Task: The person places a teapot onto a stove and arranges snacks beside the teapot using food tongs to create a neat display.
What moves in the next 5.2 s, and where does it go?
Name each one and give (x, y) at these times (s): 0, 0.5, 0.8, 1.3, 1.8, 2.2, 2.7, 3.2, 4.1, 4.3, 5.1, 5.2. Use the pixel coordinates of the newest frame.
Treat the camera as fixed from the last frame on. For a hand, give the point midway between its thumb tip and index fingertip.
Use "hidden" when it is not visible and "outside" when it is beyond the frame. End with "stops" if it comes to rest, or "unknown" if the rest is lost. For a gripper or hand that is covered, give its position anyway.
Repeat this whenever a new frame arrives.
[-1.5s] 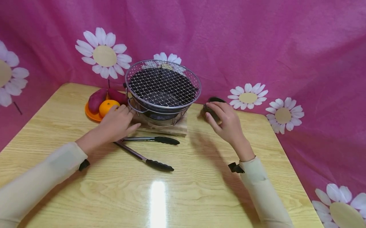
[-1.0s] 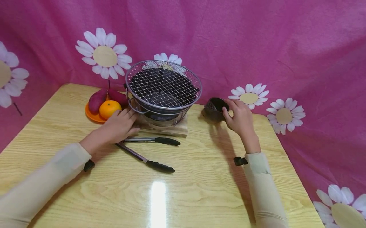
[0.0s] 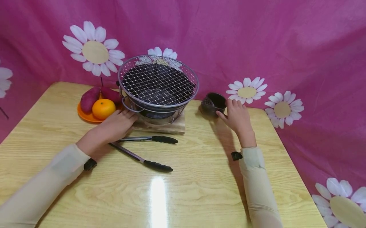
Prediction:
dark brown side-handle teapot: (213, 105) (213, 105) (214, 105) (214, 105) (214, 105) (214, 104) (215, 106) (214, 105) (213, 101) (216, 95) (212, 69) (209, 62)
right hand: (223, 110) (225, 113) (225, 114) (225, 114) (226, 112) (227, 112) (228, 112) (228, 111) (230, 108) (233, 103) (235, 79) (233, 73)

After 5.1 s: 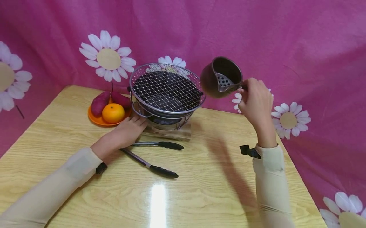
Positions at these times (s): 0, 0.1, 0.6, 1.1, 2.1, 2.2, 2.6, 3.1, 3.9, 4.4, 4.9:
dark brown side-handle teapot: (221, 77) (218, 71) (205, 54) (194, 52) (180, 55) (180, 55) (175, 58) (172, 62) stops
right hand: (242, 88) (240, 82) (226, 64) (215, 61) (203, 60) (203, 60) (198, 62) (193, 65) stops

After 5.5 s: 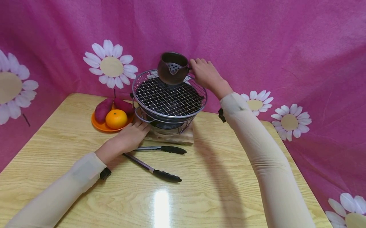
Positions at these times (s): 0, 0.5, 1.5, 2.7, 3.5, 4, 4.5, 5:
right hand: (192, 72) (192, 71) (192, 72) (200, 75) (203, 110) (197, 130) (191, 135) (189, 138)

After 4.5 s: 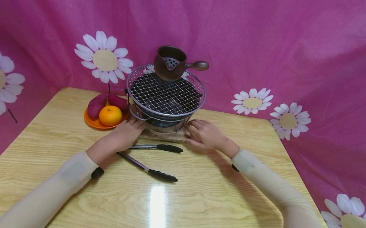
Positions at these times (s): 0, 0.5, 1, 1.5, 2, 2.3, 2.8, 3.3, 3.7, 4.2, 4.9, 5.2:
left hand: (145, 130) (145, 130) (145, 129) (145, 130) (144, 130) (150, 139) (146, 152) (147, 152) (151, 155) stops

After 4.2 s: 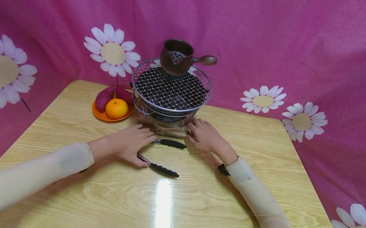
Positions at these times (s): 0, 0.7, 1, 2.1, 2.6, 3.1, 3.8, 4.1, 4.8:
metal tongs with black tips: (148, 151) (148, 152) (147, 152) (148, 152) (149, 148) (151, 143) (152, 128) (147, 110) (110, 75)
left hand: (156, 149) (155, 149) (155, 149) (155, 149) (158, 145) (159, 140) (160, 126) (154, 110) (118, 79)

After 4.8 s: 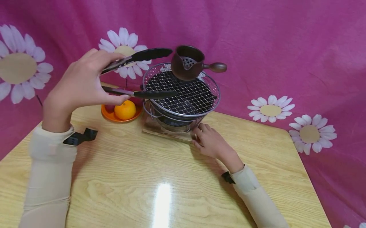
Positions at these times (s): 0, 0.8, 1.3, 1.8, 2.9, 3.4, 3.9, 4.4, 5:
metal tongs with black tips: (124, 77) (91, 65) (91, 67) (95, 82) (101, 96) (102, 97) (100, 97) stops
left hand: (131, 81) (100, 70) (100, 72) (104, 85) (111, 98) (110, 99) stops

